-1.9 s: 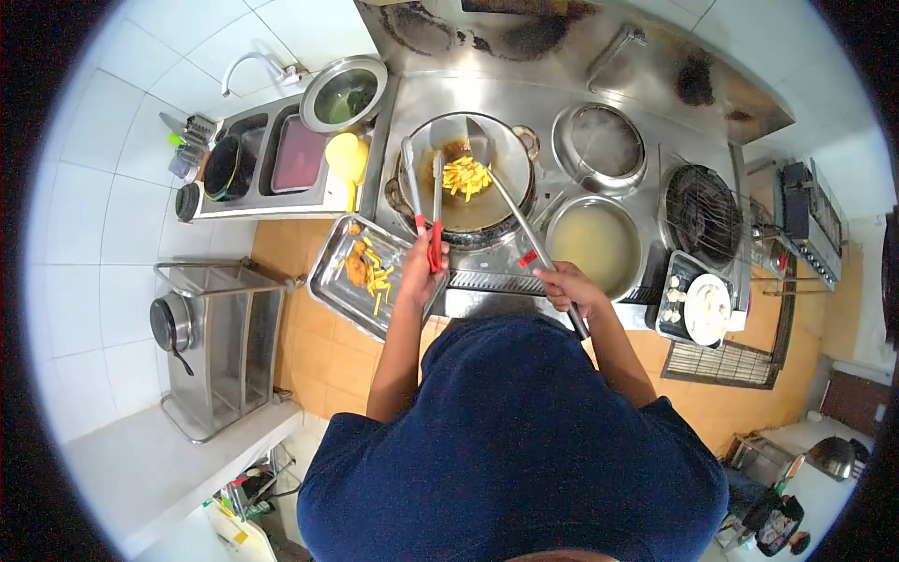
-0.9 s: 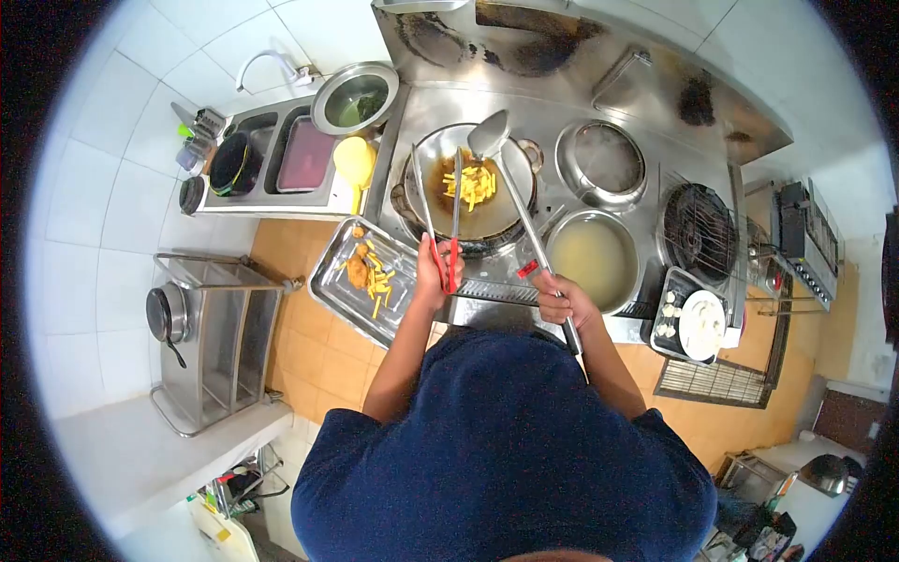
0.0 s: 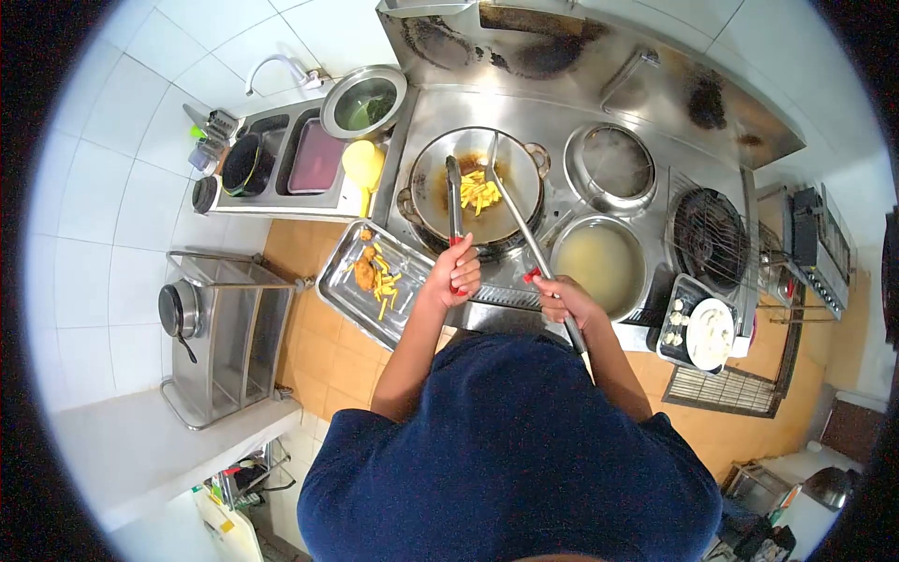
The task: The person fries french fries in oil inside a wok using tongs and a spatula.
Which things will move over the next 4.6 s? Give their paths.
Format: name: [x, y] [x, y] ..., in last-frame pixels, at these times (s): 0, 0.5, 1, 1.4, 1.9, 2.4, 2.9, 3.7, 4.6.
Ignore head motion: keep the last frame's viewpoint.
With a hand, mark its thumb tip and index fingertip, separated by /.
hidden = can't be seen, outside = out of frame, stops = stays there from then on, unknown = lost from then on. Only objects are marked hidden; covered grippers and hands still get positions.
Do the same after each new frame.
metal tongs with red handles: [455, 222] [453, 220] [448, 220] [449, 223] [467, 218] [438, 214] [439, 225] stops
long metal spatula: [527, 235] [528, 234] [529, 241] [524, 242] [530, 238] [536, 228] [545, 230] [548, 227] [561, 218]
left hand: [466, 233]/[454, 265] [459, 232]/[453, 270] [459, 234]/[458, 272] [467, 242]/[464, 273] [458, 249]/[449, 262] [439, 246]/[427, 263] [429, 237]/[448, 265] [427, 235]/[450, 259] [438, 248]/[422, 254]
right hand: [537, 278]/[548, 292] [536, 283]/[539, 291] [530, 287]/[542, 300] [524, 293]/[537, 305] [534, 288]/[545, 301] [547, 276]/[564, 281] [552, 277]/[564, 278] [566, 279]/[576, 275] [583, 264]/[594, 258]

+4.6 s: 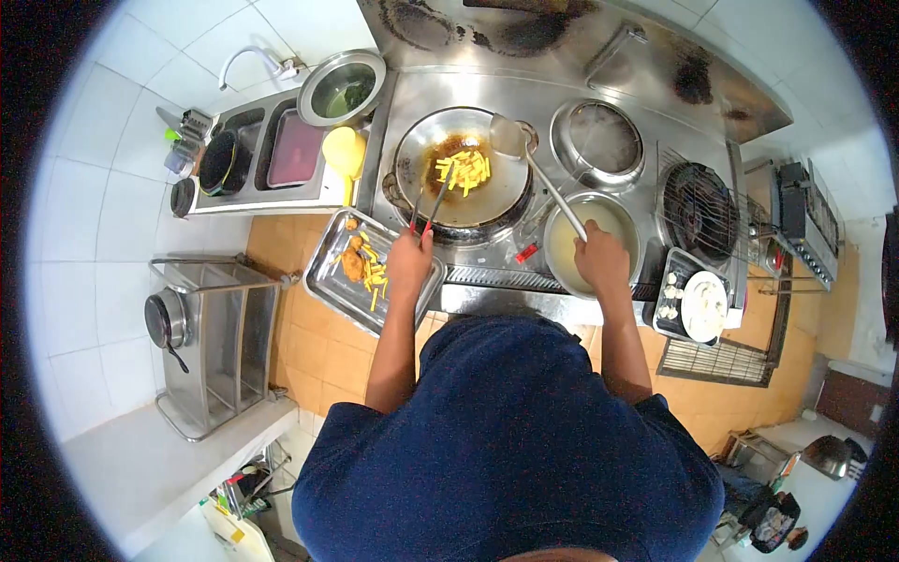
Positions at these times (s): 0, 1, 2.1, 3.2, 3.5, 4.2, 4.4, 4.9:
metal tongs with red handles: [428, 208] [440, 205] [443, 206] [449, 200] [441, 203] [448, 203] stops
left hand: [429, 232]/[412, 240] [443, 226]/[421, 224] [450, 225]/[425, 225] [445, 225]/[434, 228] [436, 222]/[434, 239] [448, 226]/[428, 228] [458, 226]/[436, 223] [447, 220]/[438, 231]

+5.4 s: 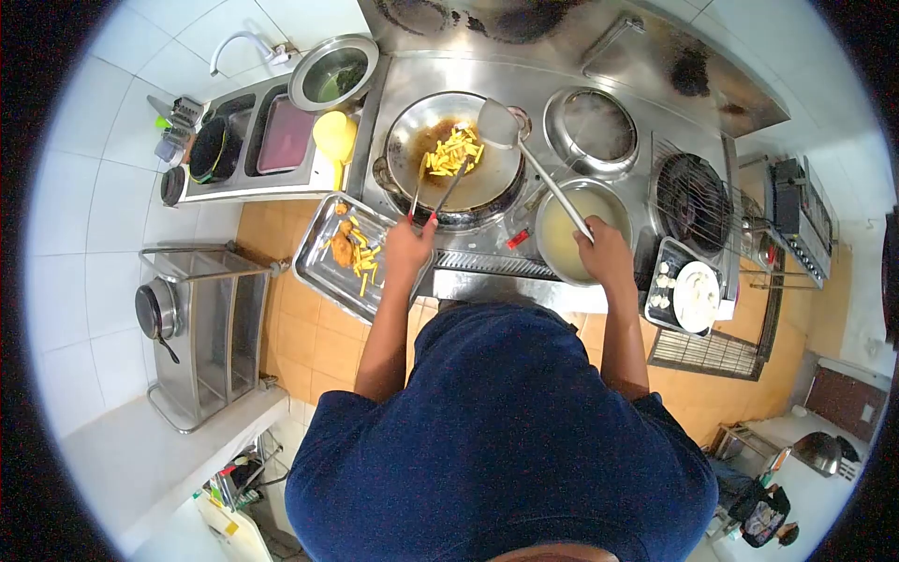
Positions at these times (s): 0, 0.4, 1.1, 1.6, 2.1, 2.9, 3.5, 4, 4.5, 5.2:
metal tongs with red handles: [431, 197] [443, 192] [440, 189] [443, 182] [427, 184] [430, 198] [416, 195] [436, 195] [428, 186] [415, 179]
long metal spatula: [552, 185] [557, 185] [557, 183] [563, 184] [555, 183] [524, 204] [548, 183] [522, 201] [543, 192] [553, 189]
left hand: [436, 221]/[412, 227] [442, 214]/[428, 213] [445, 206]/[423, 209] [448, 200]/[432, 204] [431, 204]/[417, 209] [424, 204]/[437, 228] [409, 201]/[425, 223] [427, 202]/[444, 225] [414, 199]/[437, 220] [405, 186]/[424, 207]
right hand: [578, 234]/[587, 228] [582, 234]/[591, 229] [581, 234]/[590, 229] [586, 236]/[596, 230] [581, 234]/[590, 229] [548, 243]/[555, 241] [568, 231]/[576, 227] [547, 242]/[553, 240] [567, 239]/[574, 233] [573, 233]/[580, 229]

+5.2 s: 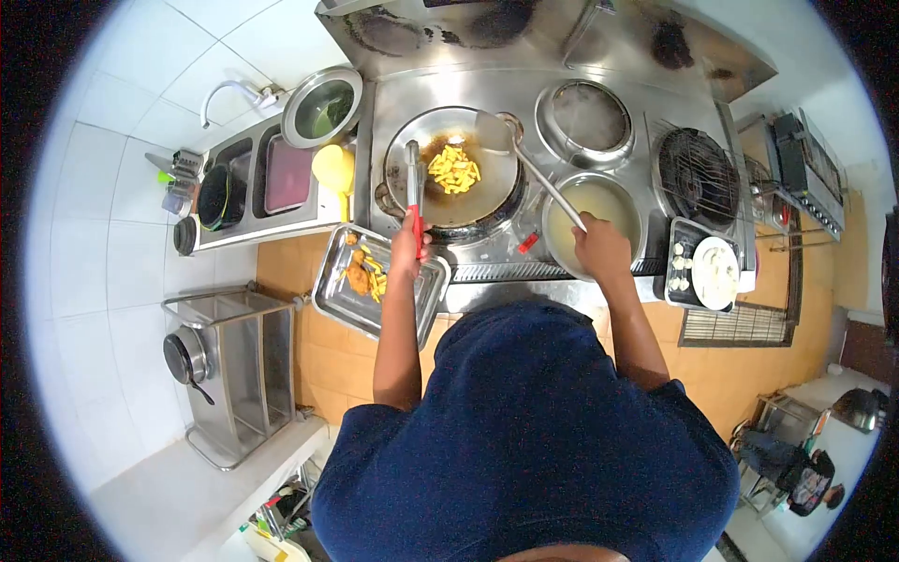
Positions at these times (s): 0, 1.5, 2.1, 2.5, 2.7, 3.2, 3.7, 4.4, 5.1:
long metal spatula: [551, 190] [541, 197] [536, 203] [527, 199] [530, 183] [519, 199] [527, 200] [511, 206] [500, 216]
pile of yellow french fries: [454, 170] [439, 166] [449, 165] [446, 175] [448, 170] [449, 174] [457, 172] [449, 181] [433, 177]
left hand: [407, 209]/[430, 226] [404, 219]/[426, 235] [418, 224]/[441, 240] [417, 221]/[443, 238] [410, 218]/[441, 233] [415, 218]/[448, 230] [422, 218]/[451, 232] [442, 242]/[444, 236] [428, 222]/[439, 249]
right hand: [578, 231]/[584, 226] [585, 228]/[585, 221] [555, 234]/[558, 233] [560, 239]/[562, 231] [576, 232]/[577, 217] [563, 245]/[564, 228] [567, 251]/[570, 235] [551, 253]/[555, 236] [540, 266]/[546, 248]

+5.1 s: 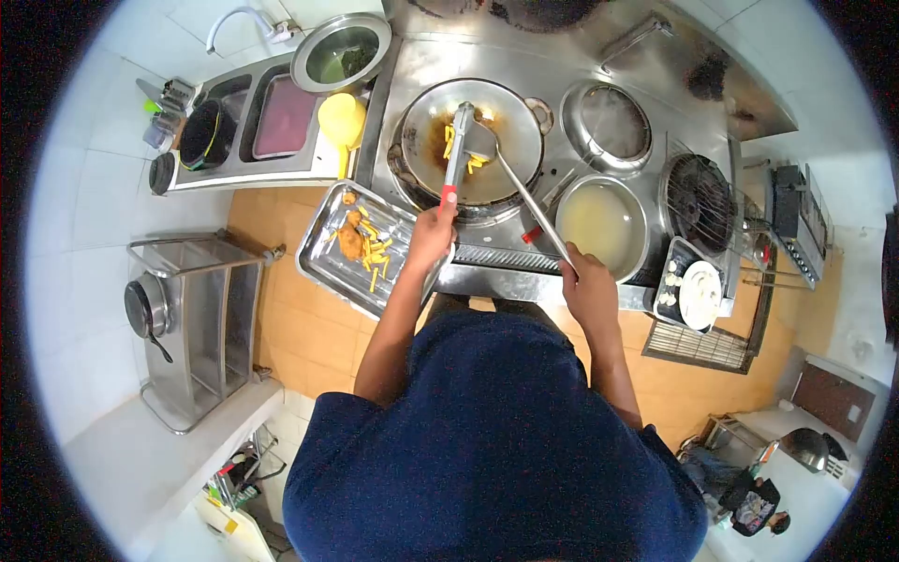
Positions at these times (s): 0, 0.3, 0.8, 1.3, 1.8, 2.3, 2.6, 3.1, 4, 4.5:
metal tongs with red handles: [454, 171] [450, 167] [435, 170] [447, 172] [451, 182] [456, 183] [434, 170] [451, 168] [444, 176] [444, 178]
long metal spatula: [531, 205] [536, 206] [573, 180] [546, 204] [571, 186] [561, 209] [577, 193] [561, 193] [561, 203] [566, 198]
pile of yellow french fries: [465, 149] [476, 153] [477, 144] [471, 154] [485, 146] [480, 151] [484, 146] [481, 150] [484, 155] [482, 148]
left hand: [451, 195]/[454, 226] [447, 194]/[452, 218] [437, 187]/[441, 219] [447, 184]/[455, 213] [449, 194]/[448, 231] [454, 196]/[462, 226] [433, 187]/[437, 223] [448, 181]/[457, 211] [443, 192]/[448, 227] [442, 198]/[446, 231]
right hand: [564, 263]/[570, 246] [563, 254]/[568, 241] [590, 223]/[593, 216] [574, 244]/[573, 232] [589, 232]/[593, 228] [587, 253]/[590, 242] [596, 238]/[601, 230] [579, 232]/[582, 229] [584, 248]/[587, 236] [587, 240]/[590, 226]

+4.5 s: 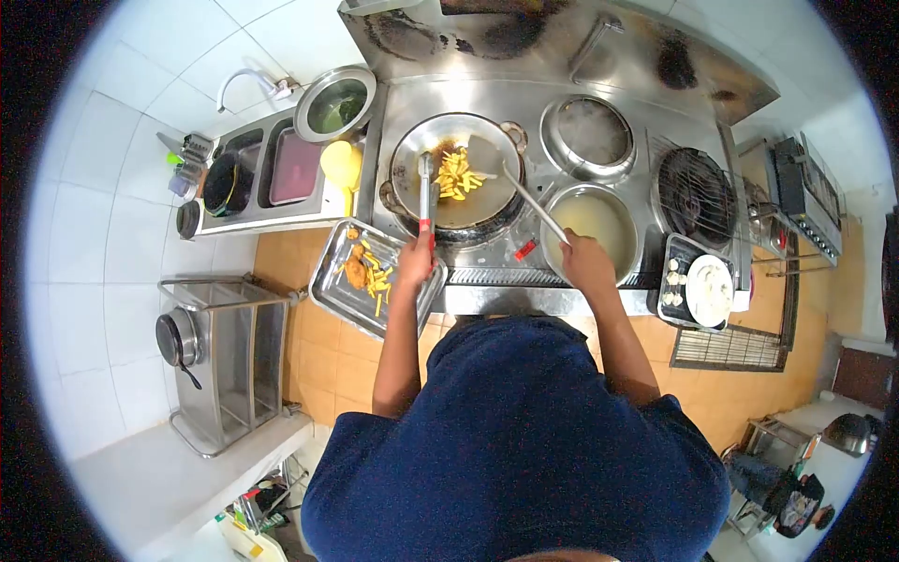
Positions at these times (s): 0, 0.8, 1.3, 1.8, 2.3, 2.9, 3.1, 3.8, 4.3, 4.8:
metal tongs with red handles: [424, 205] [423, 215] [455, 202] [447, 208] [430, 195] [441, 191] [453, 186] [415, 195] [417, 202] [434, 211]
long metal spatula: [538, 208] [541, 204] [561, 192] [559, 194] [558, 191] [552, 181] [555, 187] [516, 208] [523, 204] [527, 208]
pile of yellow french fries: [455, 174] [459, 171] [461, 168] [462, 169] [465, 166] [471, 165] [465, 167] [448, 178] stops
left hand: [424, 224]/[433, 253] [422, 233]/[417, 256] [448, 221]/[434, 239] [439, 226]/[427, 250] [425, 212]/[424, 239] [437, 208]/[437, 234] [446, 201]/[447, 228] [413, 215]/[419, 244] [412, 228]/[421, 255] [430, 229]/[439, 252]
right hand: [564, 245]/[567, 232] [567, 240]/[571, 236] [585, 234]/[589, 230] [582, 236]/[586, 233] [582, 231]/[586, 227] [580, 225]/[585, 220] [582, 229]/[587, 223] [540, 237]/[542, 234] [558, 244]/[560, 230] [557, 245]/[558, 240]

